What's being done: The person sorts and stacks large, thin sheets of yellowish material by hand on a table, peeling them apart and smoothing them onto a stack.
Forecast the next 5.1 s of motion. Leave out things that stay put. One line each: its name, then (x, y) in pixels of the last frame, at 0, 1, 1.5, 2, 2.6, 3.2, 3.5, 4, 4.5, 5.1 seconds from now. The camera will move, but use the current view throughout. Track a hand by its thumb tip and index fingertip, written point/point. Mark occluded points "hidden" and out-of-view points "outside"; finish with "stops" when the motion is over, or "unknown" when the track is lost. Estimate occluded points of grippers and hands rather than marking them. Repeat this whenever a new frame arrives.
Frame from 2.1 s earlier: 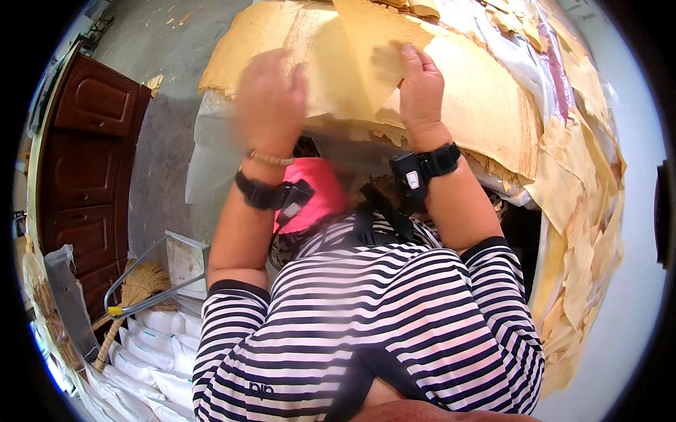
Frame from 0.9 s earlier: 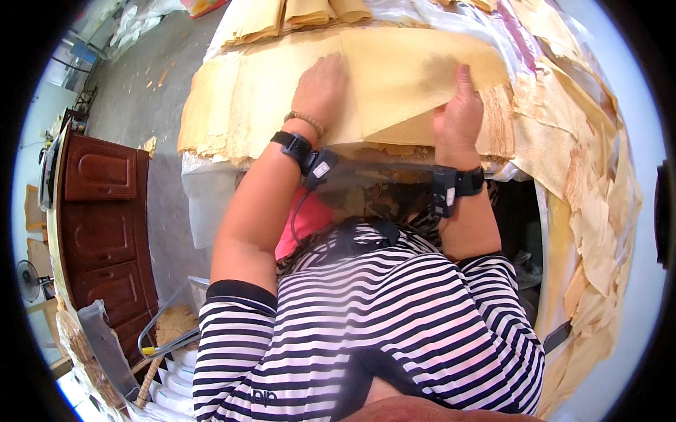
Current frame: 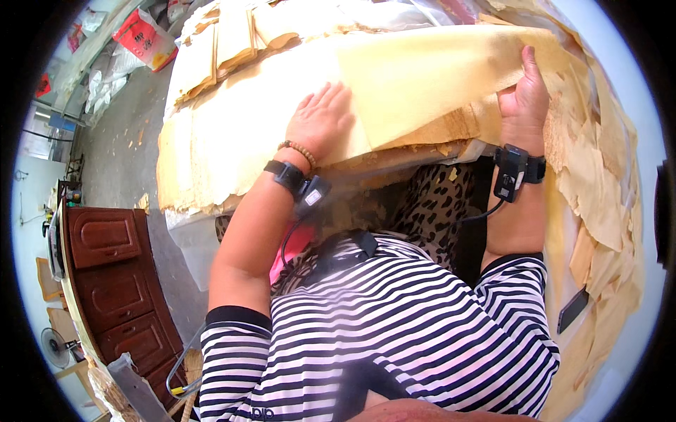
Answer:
thin yellowish sheet: (428, 82) hidden hidden (484, 40) (312, 118) (311, 120) (302, 121) (297, 120) (260, 130) (280, 133)
left hand: (349, 111)/(345, 85) (346, 113)/(348, 90) (415, 113)/(420, 89) (373, 98)/(366, 75) (233, 182)/(247, 174) (206, 196)/(212, 194) (205, 189)/(212, 183) (219, 183)/(227, 179) (221, 188)/(232, 181) (267, 228)/(284, 233)

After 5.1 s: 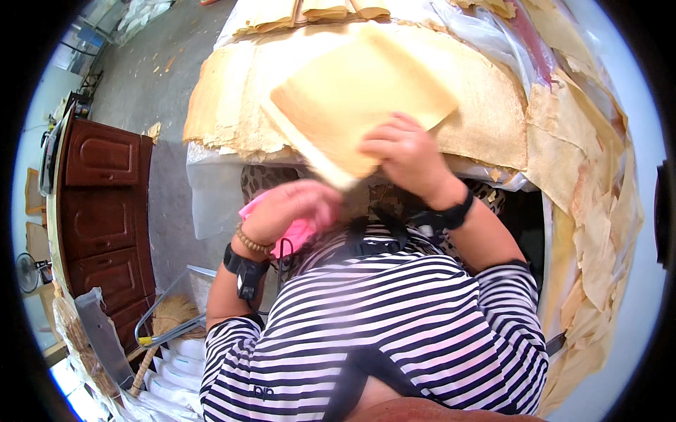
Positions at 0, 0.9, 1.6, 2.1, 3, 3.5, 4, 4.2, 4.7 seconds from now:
thin yellowish sheet: (359, 100) (410, 105) (414, 97) (414, 81) (418, 94) (419, 98) (425, 35) outside (376, 3)
left hand: (319, 193)/(332, 202) (346, 60)/(341, 59) (339, 114)/(358, 99) (368, 79)/(352, 79) (371, 77)/(353, 72) (392, 106)/(397, 81) (375, 37)/(382, 18) outside (409, 59)/(410, 40)
right hand: (384, 149)/(369, 149) (464, 141)/(454, 140) (460, 141)/(457, 130) (456, 102)/(468, 89) (467, 99)/(474, 106) (415, 118)/(418, 90) (486, 121)/(494, 104) (488, 121)/(491, 105) (489, 125)/(489, 116)

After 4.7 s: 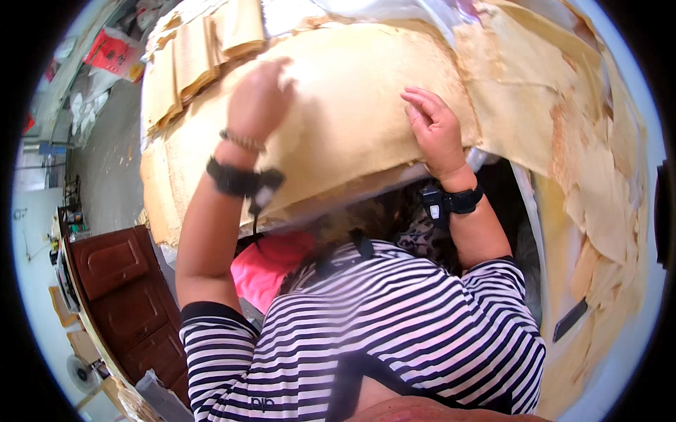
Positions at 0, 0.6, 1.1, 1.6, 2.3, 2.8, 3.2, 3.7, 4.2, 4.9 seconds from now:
thin yellowish sheet: (333, 116) (335, 94) (307, 106) (300, 107) (293, 116) (298, 108) (294, 116) (292, 111) (292, 105) (304, 90)
left hand: (290, 84)/(283, 62) (373, 129)/(368, 125) (359, 169)/(364, 158) (189, 232)/(201, 233) (179, 223)/(186, 214) (188, 224)/(194, 217) (180, 216)/(172, 216) (189, 197)/(179, 197) (198, 173)/(195, 170) (196, 162)/(198, 139)
right hand: (412, 109)/(408, 97) (461, 160)/(445, 142) (422, 137)/(401, 145) (265, 204)/(257, 188) (201, 235)/(198, 218) (200, 214)/(204, 205) (205, 187)/(214, 187) (206, 186)/(212, 185) (209, 186)/(210, 181) (296, 88)/(290, 88)

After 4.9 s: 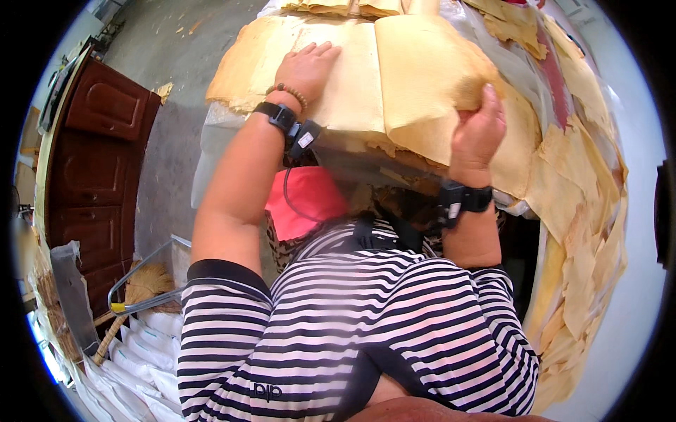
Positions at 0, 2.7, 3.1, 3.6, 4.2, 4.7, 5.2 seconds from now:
thin yellowish sheet: (433, 84) hidden (407, 68) (351, 84) (388, 67) (397, 80) (398, 86)
left hand: (322, 59)/(336, 45) (429, 117)/(433, 91) (340, 98)/(339, 82) (244, 111)/(248, 103) (381, 64)/(387, 47) (369, 128)/(369, 86) (379, 139)/(393, 107)

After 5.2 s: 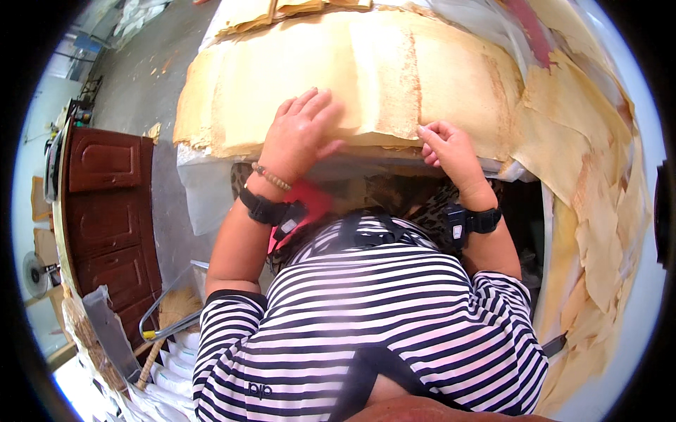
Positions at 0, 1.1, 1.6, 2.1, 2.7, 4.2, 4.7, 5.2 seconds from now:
thin yellowish sheet: (338, 76) (365, 94) (330, 76) (332, 72) (343, 86) (354, 85) outside outside
left hand: (333, 135)/(337, 99) (370, 157)/(389, 136) (301, 92)/(318, 95) (333, 112)/(314, 73) (279, 117)/(288, 105) (309, 58)/(307, 54) (370, 42)/(371, 19) (401, 137)/(431, 114)
right hand: (421, 124)/(421, 135) (431, 139)/(418, 143) (352, 87)/(349, 61) (344, 96)/(348, 66) (418, 91)/(411, 75) (448, 109)/(449, 89) (486, 177)/(475, 165) (483, 165)/(460, 153)

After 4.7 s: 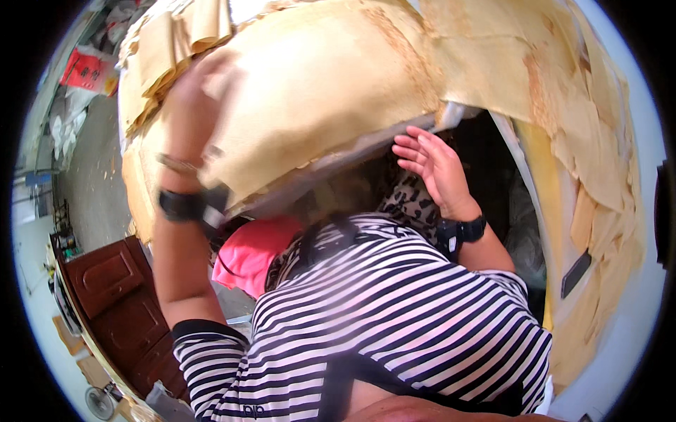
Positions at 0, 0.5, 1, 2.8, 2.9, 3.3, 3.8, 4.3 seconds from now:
thin yellowish sheet: (301, 105) (301, 105) (248, 127) (356, 90) (356, 90) (372, 57) (234, 89) (277, 101)
left hand: (230, 80)/(218, 57) (313, 147)/(327, 109) (305, 163)/(308, 139) (399, 121)/(398, 115) (398, 123)/(399, 116) (226, 137)/(228, 126) (258, 196)/(260, 175) (239, 163)/(233, 146)
right hand: (423, 135)/(408, 127) (411, 127)/(383, 125) (393, 90)/(380, 108) (418, 99)/(389, 98) (412, 99)/(386, 100) outside (282, 114)/(264, 110) (354, 76)/(345, 80)

